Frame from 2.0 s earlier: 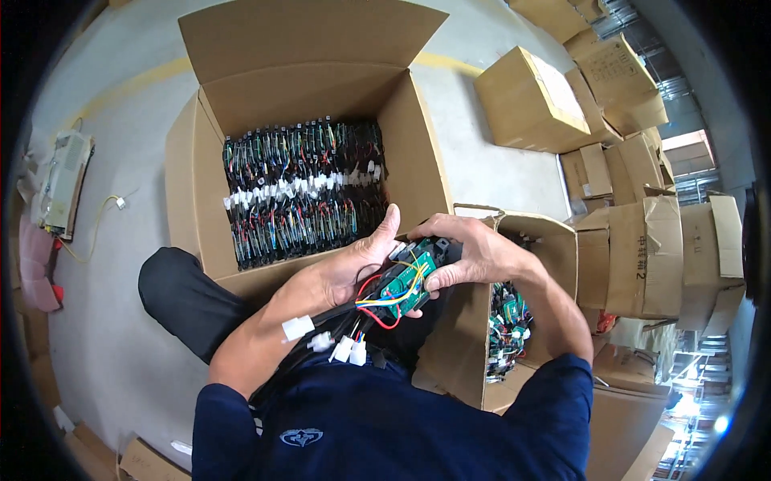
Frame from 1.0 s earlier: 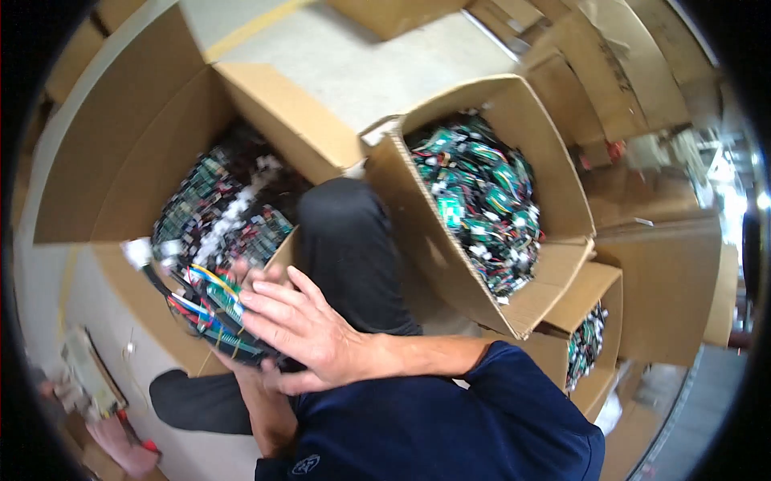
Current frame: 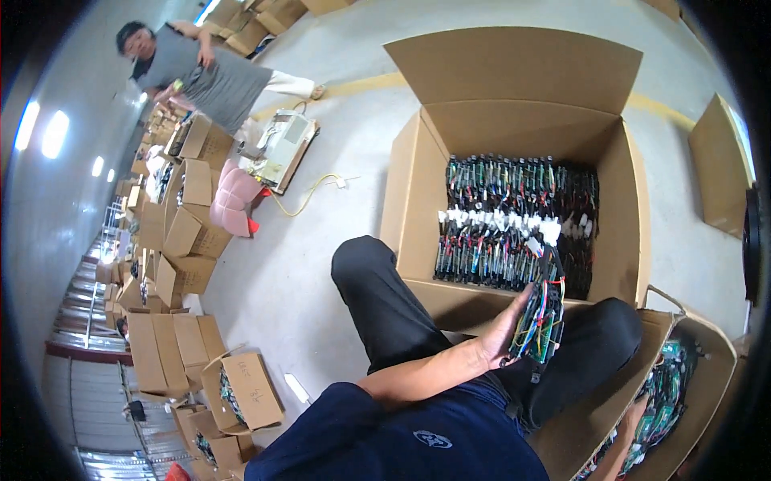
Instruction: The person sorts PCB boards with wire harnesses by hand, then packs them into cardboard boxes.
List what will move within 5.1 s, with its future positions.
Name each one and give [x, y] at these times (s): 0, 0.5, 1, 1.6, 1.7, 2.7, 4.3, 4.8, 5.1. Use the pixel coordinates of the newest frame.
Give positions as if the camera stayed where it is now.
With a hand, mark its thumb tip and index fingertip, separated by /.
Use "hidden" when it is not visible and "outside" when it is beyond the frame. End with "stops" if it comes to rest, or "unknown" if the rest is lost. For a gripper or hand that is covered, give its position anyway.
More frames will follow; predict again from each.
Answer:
bunch of green circuit boards with wire harnesses: [538, 315] [539, 307] [557, 325] [539, 294] [539, 293] [533, 286] [517, 293] [530, 301] [545, 335]
green circuit boards with black cables: hidden [658, 443] [692, 385] [565, 303] [564, 301] [559, 284] hidden hidden hidden
left hand: [526, 284]/[560, 304] [527, 278]/[564, 304] [554, 292]/[586, 330] [519, 258]/[566, 272] [519, 259]/[564, 271] [503, 267]/[544, 272] [498, 257]/[543, 269] [506, 264]/[565, 289] [515, 292]/[562, 305]
right hand: [629, 391]/[644, 389] [686, 431]/[687, 434] [690, 390]/[711, 387] [550, 350]/[574, 320] [551, 345]/[574, 318] [562, 320]/[580, 295] [496, 341]/[565, 300] [640, 399]/[641, 402] [602, 427]/[606, 418]

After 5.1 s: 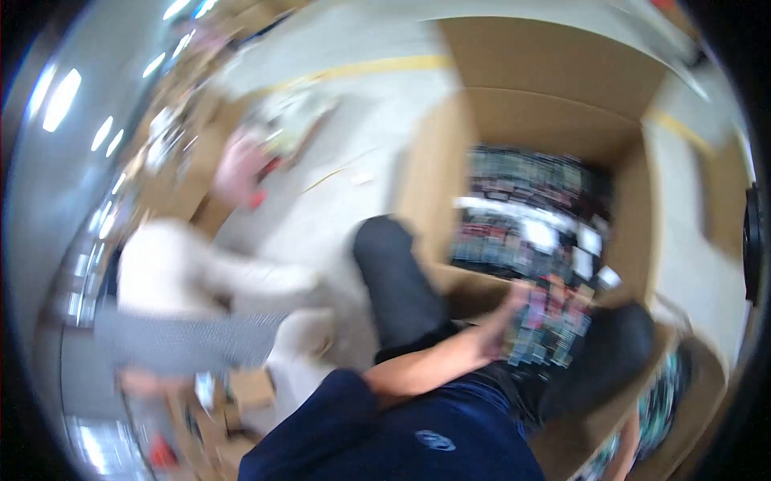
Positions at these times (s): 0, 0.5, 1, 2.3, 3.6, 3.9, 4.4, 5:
bunch of green circuit boards with wire harnesses: [548, 322] [509, 296] [523, 299] [577, 271] [527, 284] [529, 284] [517, 290] [489, 290]
single green circuit board with wires: hidden hidden [670, 362] [588, 350] [556, 292] [559, 288] [542, 302] hidden
left hand: [516, 278]/[564, 291] [470, 252]/[546, 268] [494, 258]/[560, 274] [538, 227]/[597, 238] [487, 243]/[541, 244] [487, 237]/[536, 245] [500, 255]/[499, 249] [459, 289]/[468, 273]
right hand: [607, 417]/[611, 408] [712, 401]/[710, 398] [683, 408]/[693, 397] [637, 338]/[671, 336] [559, 260]/[570, 249] [572, 297]/[570, 284] [529, 314]/[541, 294] [493, 312]/[521, 293]

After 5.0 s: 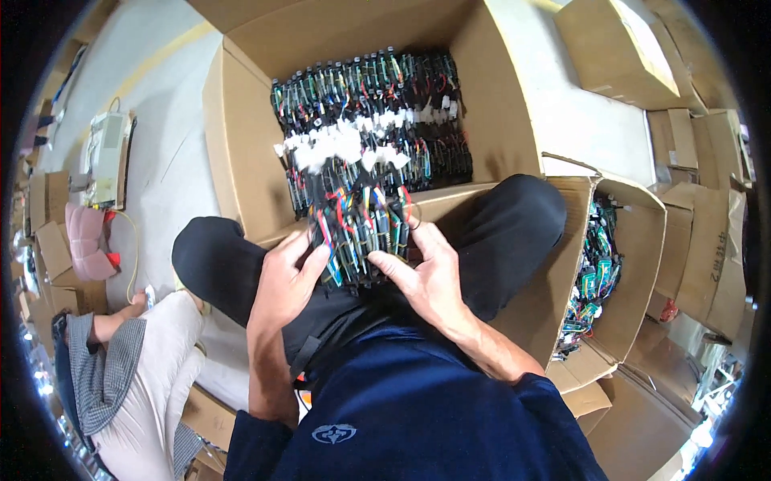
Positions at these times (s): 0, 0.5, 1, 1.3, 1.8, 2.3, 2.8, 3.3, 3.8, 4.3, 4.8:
bunch of green circuit boards with wire harnesses: [359, 234] [434, 94] [447, 150] [450, 153] [453, 144] hidden hidden hidden hidden hidden hidden
bunch of green circuit boards with wire harnesses: hidden hidden hidden hidden hidden hidden hidden hidden hidden [588, 300] [637, 252]
left hand: [324, 248]/[326, 225] [412, 112]/[414, 117] [431, 156]/[430, 154] [439, 157]/[430, 157] [465, 160]/[466, 129] [430, 166]/[429, 150] [446, 197]/[452, 178] [432, 198]/[441, 177] [436, 203]/[449, 180] [448, 205]/[457, 182] [581, 202]/[584, 200]
right hand: [374, 258]/[398, 223] [459, 109]/[480, 93] [467, 162]/[475, 153] [473, 164]/[476, 160] [478, 154]/[479, 154] [609, 193]/[611, 179] [579, 306]/[575, 310] [551, 293]/[563, 284] [526, 294]/[538, 273] [601, 311]/[605, 301] [646, 349]/[655, 306]

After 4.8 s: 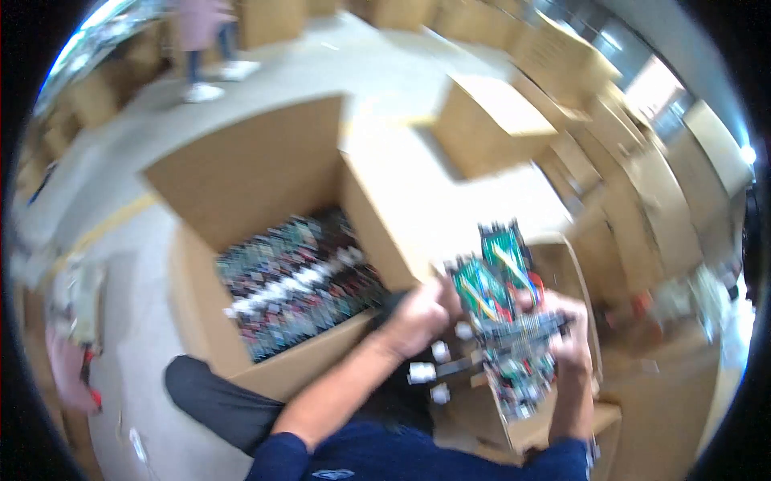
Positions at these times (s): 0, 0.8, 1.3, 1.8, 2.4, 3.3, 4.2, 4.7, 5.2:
bunch of green circuit boards with wire harnesses: [500, 295] [338, 317] [319, 300] [334, 325] [309, 341] [309, 346] [337, 344] [320, 333] [313, 326]
left hand: [441, 286]/[456, 283] [285, 282]/[348, 276] [256, 300]/[302, 281] [311, 330]/[307, 310] [257, 343]/[295, 321] [280, 365]/[297, 323] [298, 337]/[320, 325] [283, 329]/[300, 316] [277, 312]/[302, 298]
right hand: [535, 353]/[534, 321] [328, 311]/[331, 262] [332, 318]/[336, 284] [343, 338]/[335, 318] [311, 378]/[326, 308] [314, 364]/[316, 315] [509, 272]/[512, 276] [507, 271]/[518, 270] [392, 277]/[396, 253]

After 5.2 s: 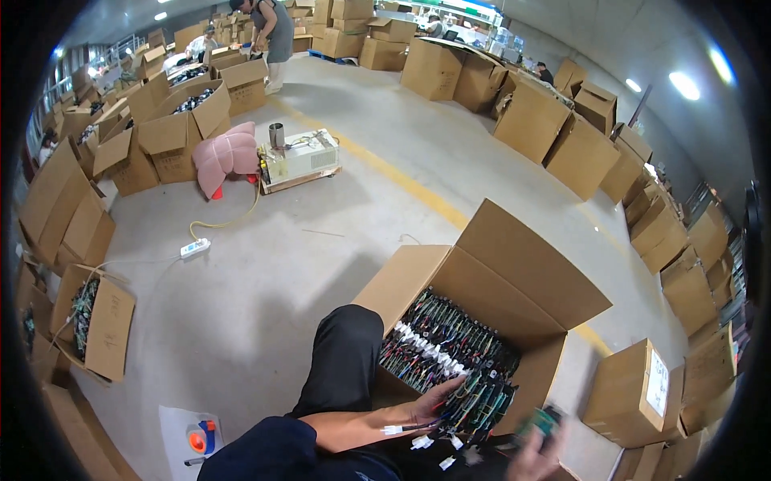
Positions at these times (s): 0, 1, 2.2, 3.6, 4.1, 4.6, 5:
bunch of green circuit boards with wire harnesses: [472, 406] [416, 426] [486, 339] [401, 335] [404, 339] hidden hidden
single green circuit board with wires: [541, 428] [433, 436] [504, 347] hidden hidden hidden hidden
left hand: [463, 377]/[489, 388] [398, 395]/[421, 403] [476, 359]/[470, 336] [398, 328]/[396, 324] [403, 331]/[403, 318] [429, 331]/[421, 327] [457, 381]/[457, 373]
right hand: [538, 427]/[548, 417] [420, 451]/[448, 436] [481, 357]/[502, 349] [413, 348]/[419, 343] [407, 353]/[411, 350] [412, 328]/[418, 332] [554, 455]/[563, 447]

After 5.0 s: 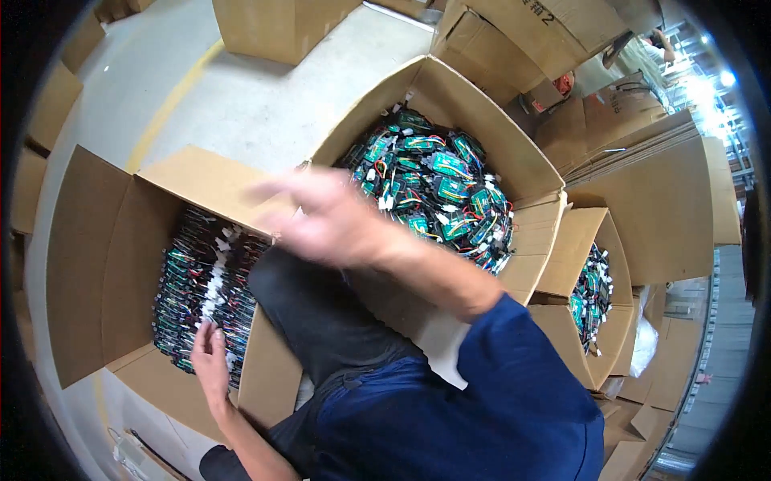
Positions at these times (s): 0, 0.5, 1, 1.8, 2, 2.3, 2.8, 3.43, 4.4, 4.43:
bunch of green circuit boards with wire harnesses: hidden hidden [451, 183] [298, 294] [297, 315] [306, 327] [274, 341] [249, 323] [259, 326] [258, 325]
single green circuit board with wires: hidden hidden hidden hidden hidden hidden [430, 187] [270, 295] [267, 309] [267, 309]
left hand: [215, 334]/[209, 325] [235, 336]/[232, 331] [235, 334]/[228, 328] [257, 306]/[280, 269] [254, 319]/[292, 278] [257, 322]/[296, 291] [227, 342]/[265, 298] [207, 332]/[239, 270] [221, 344]/[246, 297] [220, 344]/[245, 298]
right hand: [271, 227]/[262, 199] [444, 199]/[453, 151] [450, 204]/[457, 166] [305, 359]/[313, 248] [342, 328]/[329, 259] [428, 217]/[445, 201] [447, 181]/[456, 185] [331, 357]/[325, 342] [458, 249]/[455, 233] [462, 248]/[456, 234]

